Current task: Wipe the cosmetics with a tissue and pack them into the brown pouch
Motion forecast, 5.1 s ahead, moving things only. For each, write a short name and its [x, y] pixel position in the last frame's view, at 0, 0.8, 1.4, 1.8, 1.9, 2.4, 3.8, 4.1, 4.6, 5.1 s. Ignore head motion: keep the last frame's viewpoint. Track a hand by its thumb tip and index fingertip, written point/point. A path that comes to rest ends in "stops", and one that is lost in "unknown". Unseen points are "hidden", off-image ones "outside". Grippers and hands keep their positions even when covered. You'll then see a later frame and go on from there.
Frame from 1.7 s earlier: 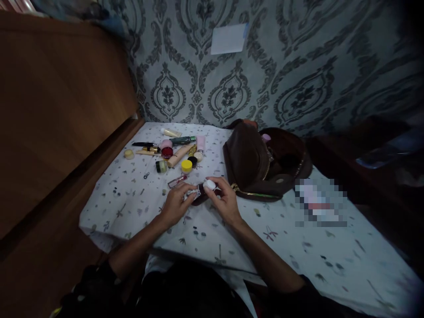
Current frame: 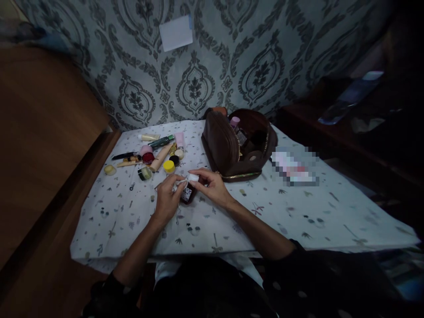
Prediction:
white tissue: [181, 184] [175, 196] [183, 194] [180, 208] [179, 207] [187, 191] [184, 207] [184, 200] [185, 210] [187, 198]
left hand: [185, 181]/[185, 182] [179, 194]/[179, 197] [186, 194]/[186, 194] [184, 207]/[184, 208] [183, 206]/[184, 207] [191, 190]/[191, 192] [188, 205]/[188, 209] [187, 197]/[186, 200] [189, 207]/[190, 210] [192, 196]/[190, 197]

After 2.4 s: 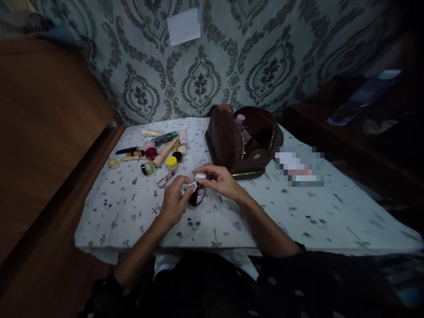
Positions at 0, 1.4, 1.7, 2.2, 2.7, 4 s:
white tissue: [189, 186] [186, 202] [186, 194] [187, 204] [189, 193] [191, 194]
left hand: [193, 185]/[193, 187] [190, 200]/[189, 204] [189, 192]/[189, 195] [190, 202]/[191, 204] [194, 191]/[192, 192] [194, 188]/[194, 191]
right hand: [197, 179]/[194, 174] [195, 179]/[195, 172] [194, 179]/[195, 174] [196, 178]/[196, 173] [197, 178]/[196, 174] [207, 194]/[204, 188]

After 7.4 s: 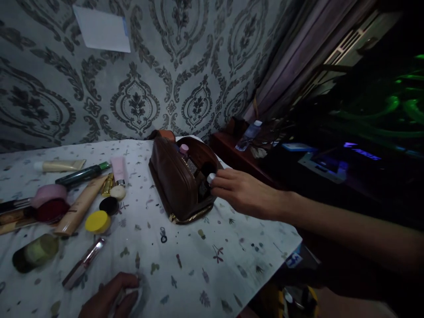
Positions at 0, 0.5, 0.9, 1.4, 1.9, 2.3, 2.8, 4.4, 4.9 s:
white tissue: hidden [123, 293] [98, 288] [69, 269] [54, 277] [62, 280] [92, 258] [64, 268] [65, 263]
dark red lip gloss tube: [84, 262] [84, 262] [84, 262] [84, 259] [74, 261] [81, 264] [104, 253] [80, 257] [80, 257]
right hand: [218, 191]/[220, 202] [173, 246]/[174, 259] [130, 219]/[122, 207] [108, 221]/[106, 206] [102, 228]/[100, 219] [84, 267]/[78, 261] [98, 263]/[90, 264] [148, 261]/[129, 256] [216, 210]/[208, 203]

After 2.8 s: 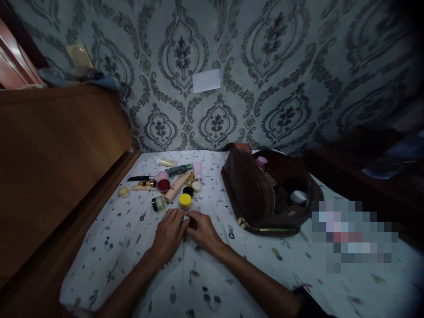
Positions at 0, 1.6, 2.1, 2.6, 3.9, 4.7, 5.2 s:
white tissue: [185, 219] [170, 218] [171, 215] [171, 213] [169, 215] [185, 206] [199, 230]
small jar with yellow lid: [185, 201] [185, 201] [185, 201] [185, 201] [185, 201] [187, 200] [204, 227]
dark red lip gloss tube: [189, 222] [174, 217] stops
left hand: [185, 219]/[187, 220] [172, 219]/[171, 216] unknown
right hand: [185, 226]/[182, 223] [228, 230]/[218, 217] [304, 229]/[292, 217] [308, 235]/[298, 221] unknown

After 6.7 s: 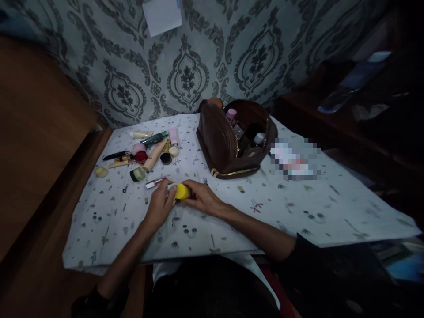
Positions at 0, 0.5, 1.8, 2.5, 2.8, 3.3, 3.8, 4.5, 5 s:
white tissue: [170, 189] [173, 192] [171, 198] [171, 201] [170, 202] [183, 192] [187, 191] [175, 206] [171, 210]
small jar with yellow lid: [182, 192] [184, 195] [186, 197] [183, 197] [181, 196] [187, 192] [192, 193] [181, 198] [179, 199]
left hand: [176, 186]/[176, 188] [175, 190]/[179, 187] [175, 196]/[177, 193] [169, 193]/[175, 191] [169, 193]/[175, 191] [179, 204]/[185, 197] [184, 206]/[190, 199] [175, 195]/[178, 192] [164, 188]/[175, 202]
right hand: [183, 201]/[180, 189] [184, 202]/[178, 191] [180, 213]/[179, 190] [184, 208]/[179, 190] [184, 203]/[177, 189] [184, 200]/[183, 189] [188, 187]/[184, 191] [181, 207]/[180, 196] [180, 209]/[177, 193]

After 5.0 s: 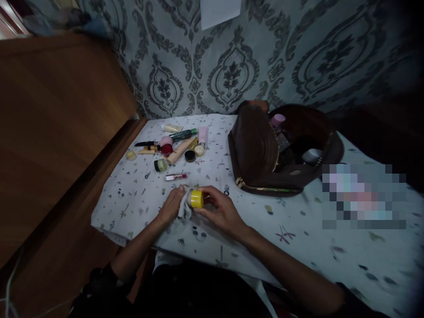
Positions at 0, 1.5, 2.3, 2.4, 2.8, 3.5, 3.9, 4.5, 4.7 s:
white tissue: [185, 207] [196, 211] [281, 219] [279, 220] [276, 221] [275, 216] [270, 211] [270, 207] [270, 207]
small jar with yellow lid: [195, 199] [209, 187] [300, 149] [296, 155] [286, 164] [284, 170] [278, 174] [284, 171] [284, 171]
left hand: [183, 183]/[190, 200] [197, 191]/[199, 185] [290, 196]/[283, 171] [287, 198]/[282, 174] [283, 202]/[283, 179] [279, 203]/[282, 180] stops
right hand: [194, 209]/[195, 192] [205, 198]/[212, 183] [293, 160]/[294, 146] [294, 166]/[290, 155] [287, 167]/[289, 168] [289, 171]/[289, 170] [281, 172]/[277, 170] [302, 163]/[308, 167] [292, 164]/[295, 168]

